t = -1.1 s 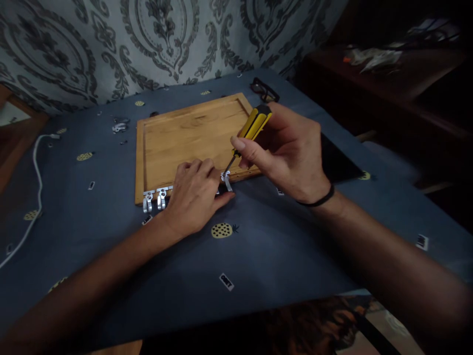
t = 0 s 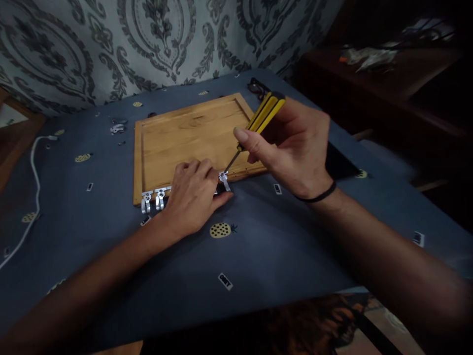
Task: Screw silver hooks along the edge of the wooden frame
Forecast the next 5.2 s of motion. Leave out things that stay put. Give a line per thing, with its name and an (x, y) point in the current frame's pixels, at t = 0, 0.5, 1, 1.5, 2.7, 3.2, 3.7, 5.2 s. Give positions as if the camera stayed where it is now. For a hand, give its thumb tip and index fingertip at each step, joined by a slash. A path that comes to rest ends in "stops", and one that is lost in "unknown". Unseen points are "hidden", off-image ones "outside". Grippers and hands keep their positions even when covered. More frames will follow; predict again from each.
yellow and black screwdriver: (256, 126) (251, 130) (250, 130) (241, 133) (250, 131) (249, 132) (246, 139) (251, 130)
right hand: (227, 133)/(253, 140) (221, 147)/(246, 145) (223, 149)/(240, 136) (223, 151)/(236, 148) (223, 139)/(252, 147) (222, 146)/(233, 135) (216, 153)/(233, 153) (226, 138)/(236, 147)

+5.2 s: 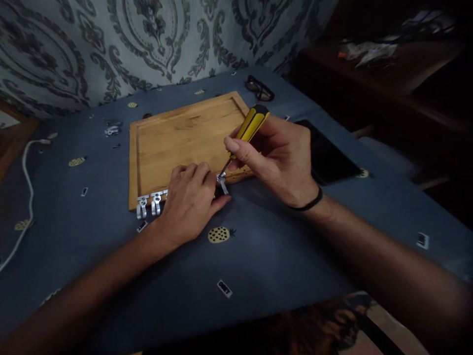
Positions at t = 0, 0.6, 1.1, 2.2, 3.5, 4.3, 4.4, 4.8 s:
yellow and black screwdriver: (246, 132) (240, 135) (270, 114) (243, 134) (244, 136) (247, 137) (266, 125) (253, 130)
right hand: (220, 142)/(232, 150) (215, 153)/(233, 155) (233, 120)/(253, 140) (218, 156)/(225, 151) (215, 149)/(231, 152) (216, 150)/(242, 155) (229, 136)/(250, 147) (226, 138)/(246, 153)

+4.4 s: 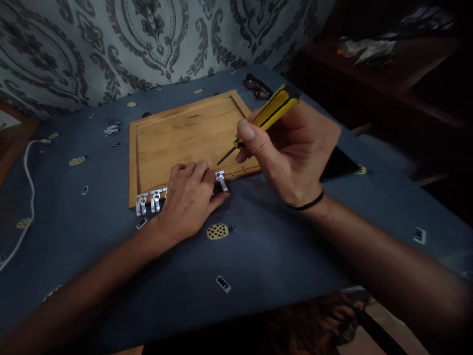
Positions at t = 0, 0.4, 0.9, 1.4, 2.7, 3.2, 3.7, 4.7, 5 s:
yellow and black screwdriver: (262, 119) (250, 125) (244, 130) (238, 133) (242, 132) (243, 132) (244, 135) (245, 131) (242, 131)

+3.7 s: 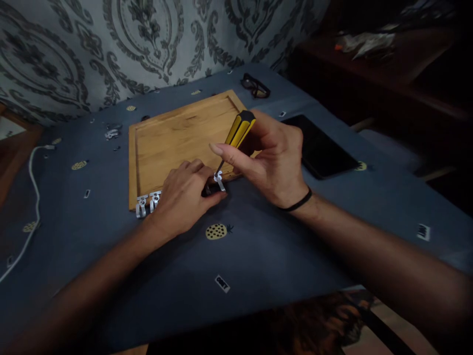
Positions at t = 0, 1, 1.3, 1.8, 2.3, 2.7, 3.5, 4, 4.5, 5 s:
yellow and black screwdriver: (236, 136) (237, 133) (232, 133) (239, 130) (243, 124) (237, 131) (230, 140) (247, 120) (238, 131) (240, 126)
right hand: (205, 148)/(238, 152) (206, 146)/(232, 151) (208, 150)/(215, 143) (210, 140)/(235, 144) (214, 136)/(235, 141) (209, 145)/(231, 147) (201, 157)/(231, 155) (219, 130)/(238, 140) (216, 139)/(230, 146) (218, 134)/(234, 141)

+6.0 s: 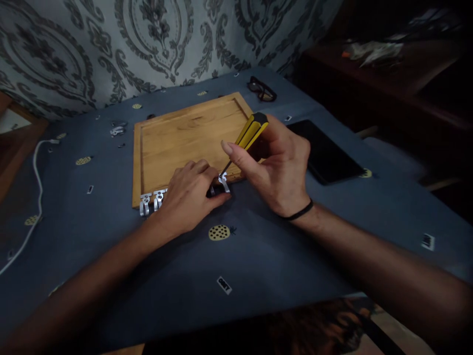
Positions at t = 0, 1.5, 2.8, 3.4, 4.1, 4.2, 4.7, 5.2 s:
yellow and black screwdriver: (246, 138) (246, 135) (257, 132) (250, 132) (248, 134) (248, 133) (242, 137) (238, 136)
left hand: (224, 191)/(219, 184) (224, 193)/(219, 183) (224, 193)/(218, 181) (225, 193)/(218, 181) (199, 167)/(196, 158) (185, 162)/(185, 155) (115, 163)/(122, 160) (103, 165)/(100, 160)
right hand: (216, 145)/(240, 152) (220, 149)/(235, 151) (227, 136)/(237, 146) (228, 132)/(240, 146) (219, 142)/(233, 152) (219, 141)/(235, 151) (214, 138)/(231, 149) (208, 141)/(228, 148)

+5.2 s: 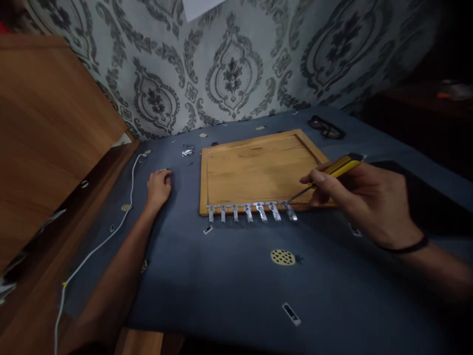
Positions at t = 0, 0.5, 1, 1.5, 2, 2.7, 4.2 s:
yellow and black screwdriver: (330, 174) (330, 174) (327, 175) (330, 177) (334, 175) (343, 171) (345, 169)
left hand: (175, 175)/(173, 172) (190, 168)/(186, 162) (191, 169)/(186, 162) (190, 167)/(188, 167) (217, 167)/(216, 170) (296, 199)/(290, 208) (315, 201)/(300, 207)
right hand: (303, 174)/(310, 180) (309, 177)/(311, 187) (309, 178)/(307, 185) (307, 178)/(311, 187) (307, 177)/(311, 184) (323, 173)/(320, 184) (346, 167)/(325, 186)

